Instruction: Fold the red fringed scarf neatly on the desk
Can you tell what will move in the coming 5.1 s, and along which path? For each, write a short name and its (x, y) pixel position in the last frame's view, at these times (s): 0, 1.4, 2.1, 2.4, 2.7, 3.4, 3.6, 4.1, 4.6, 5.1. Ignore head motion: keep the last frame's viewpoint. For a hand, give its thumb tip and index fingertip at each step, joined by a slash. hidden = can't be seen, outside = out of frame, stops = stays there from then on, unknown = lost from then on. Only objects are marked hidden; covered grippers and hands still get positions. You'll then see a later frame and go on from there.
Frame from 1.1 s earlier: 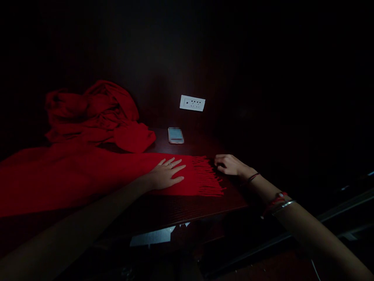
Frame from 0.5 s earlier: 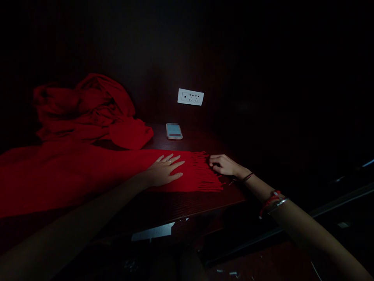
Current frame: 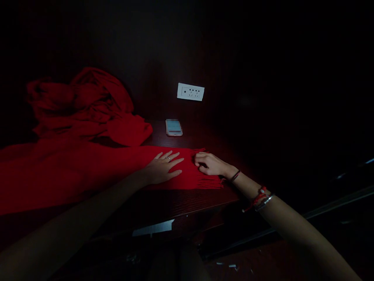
right hand: (201, 167)/(199, 169) (215, 178)/(214, 181) (206, 169)/(204, 171) (217, 165)/(214, 166) (197, 160)/(196, 162) (197, 159)/(196, 161) (208, 160)/(207, 163) (199, 152)/(195, 152) (221, 148)/(217, 149) (197, 156)/(193, 158)

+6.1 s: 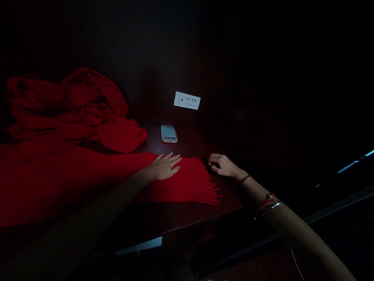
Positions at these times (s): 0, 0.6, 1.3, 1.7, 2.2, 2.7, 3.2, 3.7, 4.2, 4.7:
right hand: (211, 166)/(209, 167) (213, 176)/(211, 179) (217, 182)/(215, 184) (205, 194)/(203, 198) (199, 184)/(195, 186) (210, 183)/(205, 183) (203, 192)/(201, 174) (182, 171)/(185, 160) (183, 160)/(186, 151) (202, 163)/(203, 156)

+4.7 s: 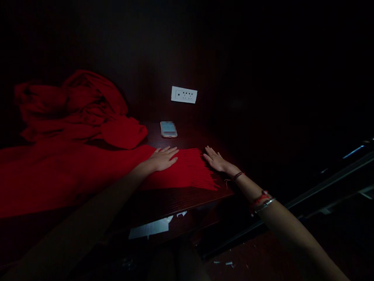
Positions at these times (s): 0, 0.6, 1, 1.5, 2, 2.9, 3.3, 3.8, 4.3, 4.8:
red fringed scarf: (96, 171) (96, 171) (96, 171) (96, 171) (96, 171) (96, 171) (96, 171) (96, 171) (96, 171) (141, 166)
right hand: (201, 155)/(203, 148) (201, 169)/(202, 158) (183, 153)/(186, 142) (179, 156)/(177, 153) (193, 154)/(191, 153) (176, 159)/(174, 150) (177, 159)/(175, 150) unknown

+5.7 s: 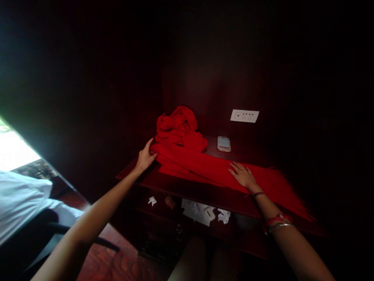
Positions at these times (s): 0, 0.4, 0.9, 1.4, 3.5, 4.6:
red fringed scarf: (202, 167) (201, 169) (200, 168) (194, 166) (194, 170) (192, 171)
left hand: (157, 154)/(153, 139) (169, 170)/(157, 148) (164, 160)/(152, 144) (137, 152)/(133, 135) (159, 161)/(157, 157) (157, 158)/(156, 149)

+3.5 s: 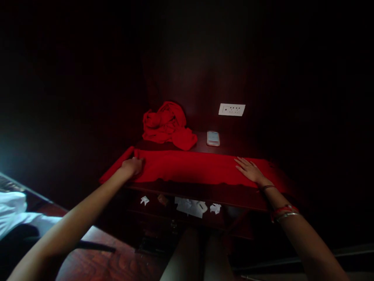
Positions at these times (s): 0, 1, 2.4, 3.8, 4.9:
left hand: (147, 160)/(145, 157) (144, 157)/(143, 148) (178, 171)/(181, 172) (178, 179)/(185, 178) (182, 180)/(190, 179)

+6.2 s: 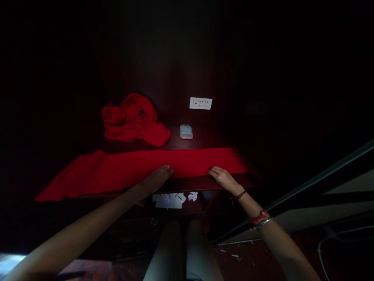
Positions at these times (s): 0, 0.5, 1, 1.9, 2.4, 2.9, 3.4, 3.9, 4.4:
left hand: (167, 174)/(171, 175) (180, 174)/(181, 166) (181, 171)/(182, 160) (162, 171)/(165, 162) (172, 162)/(173, 155) (178, 164)/(179, 156) unknown
right hand: (211, 174)/(206, 173) (203, 174)/(199, 168) (195, 171)/(192, 160) (212, 168)/(211, 159) (211, 158)/(211, 151) (225, 148)/(224, 146) (228, 147)/(229, 146) (222, 148)/(224, 146) (199, 164)/(197, 155)

